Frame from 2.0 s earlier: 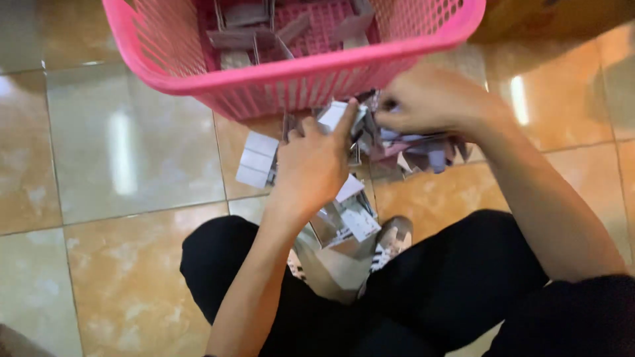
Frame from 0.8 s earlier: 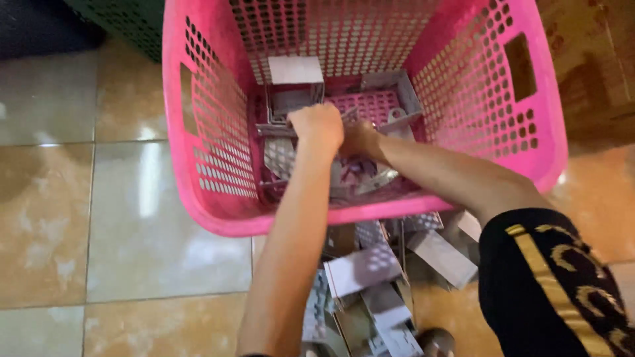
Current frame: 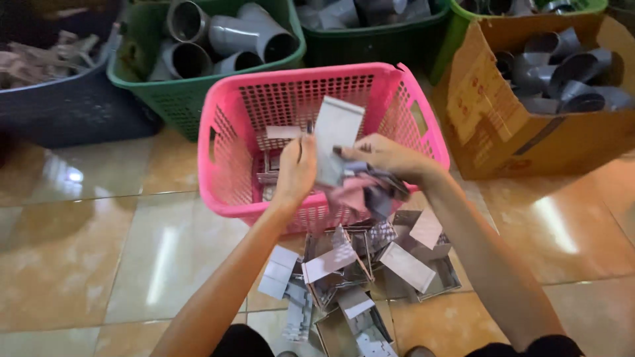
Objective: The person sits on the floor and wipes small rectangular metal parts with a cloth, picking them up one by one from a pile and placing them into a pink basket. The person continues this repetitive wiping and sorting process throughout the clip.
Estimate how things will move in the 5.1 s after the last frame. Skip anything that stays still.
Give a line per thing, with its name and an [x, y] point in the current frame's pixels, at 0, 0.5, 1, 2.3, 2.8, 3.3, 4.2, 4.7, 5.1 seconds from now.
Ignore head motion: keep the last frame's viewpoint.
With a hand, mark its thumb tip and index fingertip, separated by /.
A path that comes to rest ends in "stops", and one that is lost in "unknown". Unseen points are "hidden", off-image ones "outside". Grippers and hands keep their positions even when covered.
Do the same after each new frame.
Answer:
pink and purple cloth: [367, 190] [380, 150] [329, 216] [319, 183] [325, 233] [344, 200] [301, 166] [311, 236] [321, 245]
grey U-shaped bracket: [337, 139] [323, 221] [323, 226] [319, 228] [319, 210] [307, 192] [310, 218] [306, 170] [306, 171]
left hand: [309, 135]/[318, 150] [293, 199]/[323, 200] [257, 179]/[315, 185] [269, 181]/[319, 197] [263, 179]/[306, 195] [278, 177]/[312, 175] [279, 190]/[286, 154] [249, 195]/[279, 181] [245, 180]/[279, 181]
right hand: [340, 156]/[359, 173] [353, 170]/[378, 126] [346, 222]/[327, 196] [345, 200]/[337, 175] [331, 234]/[321, 216] [336, 191]/[335, 168] [321, 196]/[316, 160] [321, 237]/[306, 209] [333, 239]/[311, 209]

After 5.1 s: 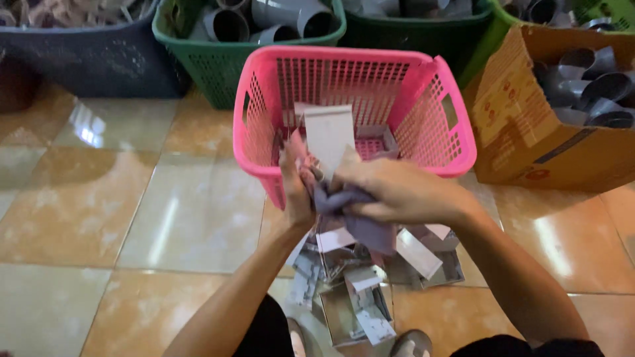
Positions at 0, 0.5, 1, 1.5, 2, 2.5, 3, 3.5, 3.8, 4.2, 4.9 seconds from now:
pink and purple cloth: [347, 205] [352, 112] [358, 213] [395, 182] [370, 86] [425, 74] [362, 183] [367, 165] [397, 135] [430, 188] [419, 223]
grey U-shaped bracket: [330, 144] [332, 170] [326, 153] [305, 150] [341, 188] [328, 183] [357, 221] [356, 215] [416, 231] [375, 166] [367, 234]
left hand: [277, 144]/[305, 151] [284, 152]/[321, 136] [299, 144]/[311, 144] [293, 150]/[298, 158] [335, 179]/[343, 185] [332, 178]/[343, 185] [345, 193]/[344, 182] [337, 187]/[340, 179] [370, 210]/[374, 218] [340, 187]/[341, 180] [338, 139]/[330, 138]
right hand: [359, 201]/[341, 172] [371, 136]/[368, 108] [343, 184]/[340, 173] [397, 156]/[392, 165] [353, 118]/[360, 99] [434, 64]/[447, 43] [363, 153]/[360, 146] [388, 138]/[382, 127] [407, 109]/[416, 113] [418, 124]/[398, 147] [387, 208]/[404, 214]

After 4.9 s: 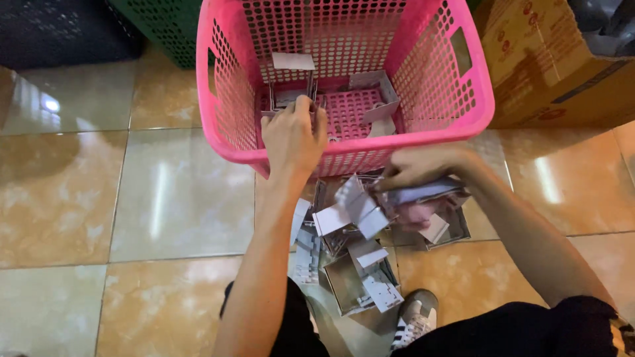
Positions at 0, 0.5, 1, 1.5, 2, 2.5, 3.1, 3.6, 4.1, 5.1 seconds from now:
pink and purple cloth: [422, 200] [380, 126] [374, 129] [390, 112] [377, 119] [357, 133] [413, 106] [338, 121] [395, 96] [415, 127]
grey U-shaped bracket: [361, 206] [359, 225] stops
grey U-shaped bracket: [382, 94] [382, 94] [363, 77] [362, 49] [365, 146] [394, 193] [356, 159] [377, 174] [401, 191] [393, 198]
left hand: [321, 112]/[311, 111] [340, 101]/[326, 101] [344, 115]/[328, 114] [335, 82]/[343, 75] [356, 126]/[372, 148] [342, 153]/[349, 146] [319, 124]/[334, 134] [284, 125]/[307, 109] [315, 130]/[361, 107] [299, 114]/[335, 126]
right hand: [384, 187]/[404, 191] [362, 94]/[374, 93] [366, 111]/[369, 115] [399, 80]/[390, 65] [382, 102]/[409, 70] [358, 133]/[358, 113] [447, 82]/[440, 74] [319, 152]/[311, 112] [441, 75]/[419, 85] [469, 99]/[420, 110]

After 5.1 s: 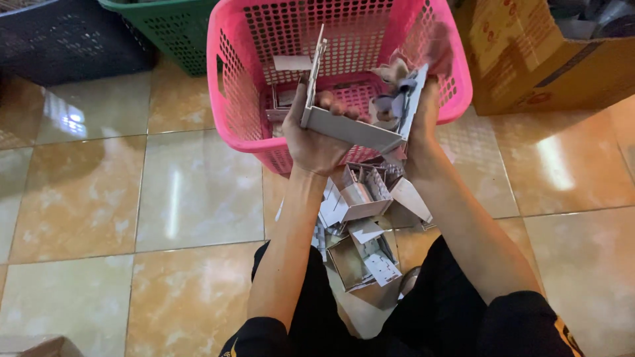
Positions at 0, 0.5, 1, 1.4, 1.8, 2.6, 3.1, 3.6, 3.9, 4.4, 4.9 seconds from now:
pink and purple cloth: [395, 94] [439, 79] [478, 79] [349, 86] [330, 113] [444, 61] [467, 93] [352, 112] [376, 154] [356, 159] [392, 73]
grey U-shaped bracket: [355, 129] [364, 106] [360, 97] [364, 122] [364, 99] [373, 137] [365, 120] [352, 114] [355, 103] [365, 113] [372, 156]
left hand: [296, 87]/[325, 94] [328, 91]/[364, 101] [319, 83]/[371, 98] [330, 107]/[355, 110] [336, 84]/[362, 102] [343, 104]/[393, 114] [343, 104]/[369, 112] [329, 100]/[352, 108] [340, 104]/[356, 109] [335, 108]/[343, 131] [368, 119]/[374, 134]
right hand: [437, 66]/[399, 79] [458, 76]/[440, 79] [472, 85]/[446, 80] [370, 95]/[378, 80] [353, 138]/[349, 120] [470, 75]/[489, 61] [524, 77]/[543, 38] [368, 126]/[361, 111] [373, 146]/[366, 138] [364, 155]/[351, 152] [384, 98]/[386, 70]

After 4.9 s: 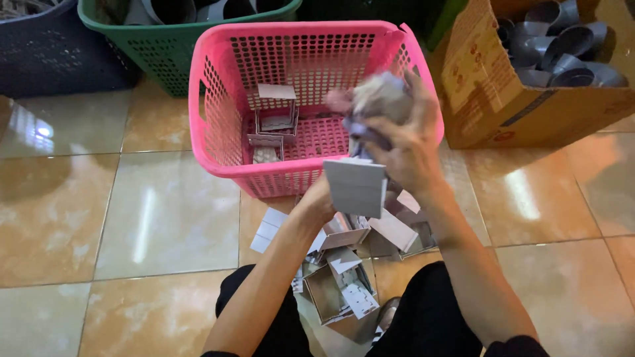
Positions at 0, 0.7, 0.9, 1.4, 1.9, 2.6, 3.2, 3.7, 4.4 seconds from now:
pink and purple cloth: [375, 107] [369, 122] [394, 121] [397, 110] [378, 126] [361, 164] [378, 143] [374, 184] [387, 195]
grey U-shaped bracket: [355, 183] [338, 187] [316, 167] [339, 174] [382, 192] [391, 191] [325, 138] [308, 150] [347, 142]
left hand: [351, 148]/[357, 161] [325, 131]/[354, 143] [329, 134]/[353, 149] [321, 144]/[327, 134] [344, 148]/[349, 162] [336, 155]/[347, 162] [343, 149]/[356, 153] [326, 149]/[329, 167] [317, 164]/[315, 175]
right hand: [367, 130]/[370, 105] [372, 138]/[373, 116] [396, 109]/[405, 94] [377, 127]/[385, 106] [366, 138]/[366, 119] [373, 146]/[362, 161] [372, 139]/[372, 122] [362, 141]/[348, 155] [359, 182]/[372, 179]

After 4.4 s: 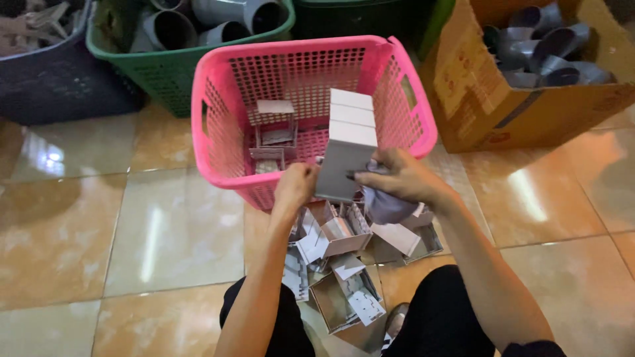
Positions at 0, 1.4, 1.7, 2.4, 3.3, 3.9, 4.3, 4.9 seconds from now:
pink and purple cloth: [385, 198] [308, 144] [305, 168] [346, 138] [339, 105] [351, 108] [405, 94] [407, 134]
grey U-shaped bracket: [346, 149] hidden hidden [318, 293] stops
grey U-shaped bracket: [266, 155] [275, 137] [257, 140] [314, 77] [305, 163] [312, 150] [329, 157] [333, 187]
left hand: [317, 171]/[316, 181] [277, 127]/[276, 129] [269, 111]/[270, 115] [273, 82]/[288, 85] [282, 158]/[305, 132] [262, 148]/[291, 125] [260, 146]/[298, 134] [285, 133]/[324, 158]
right hand: [357, 187]/[369, 184] [299, 140]/[298, 130] [284, 143]/[283, 143] [327, 119]/[328, 120] [341, 119]/[350, 105] [342, 130]/[349, 116] [408, 93]/[406, 71] [408, 131]/[398, 106]

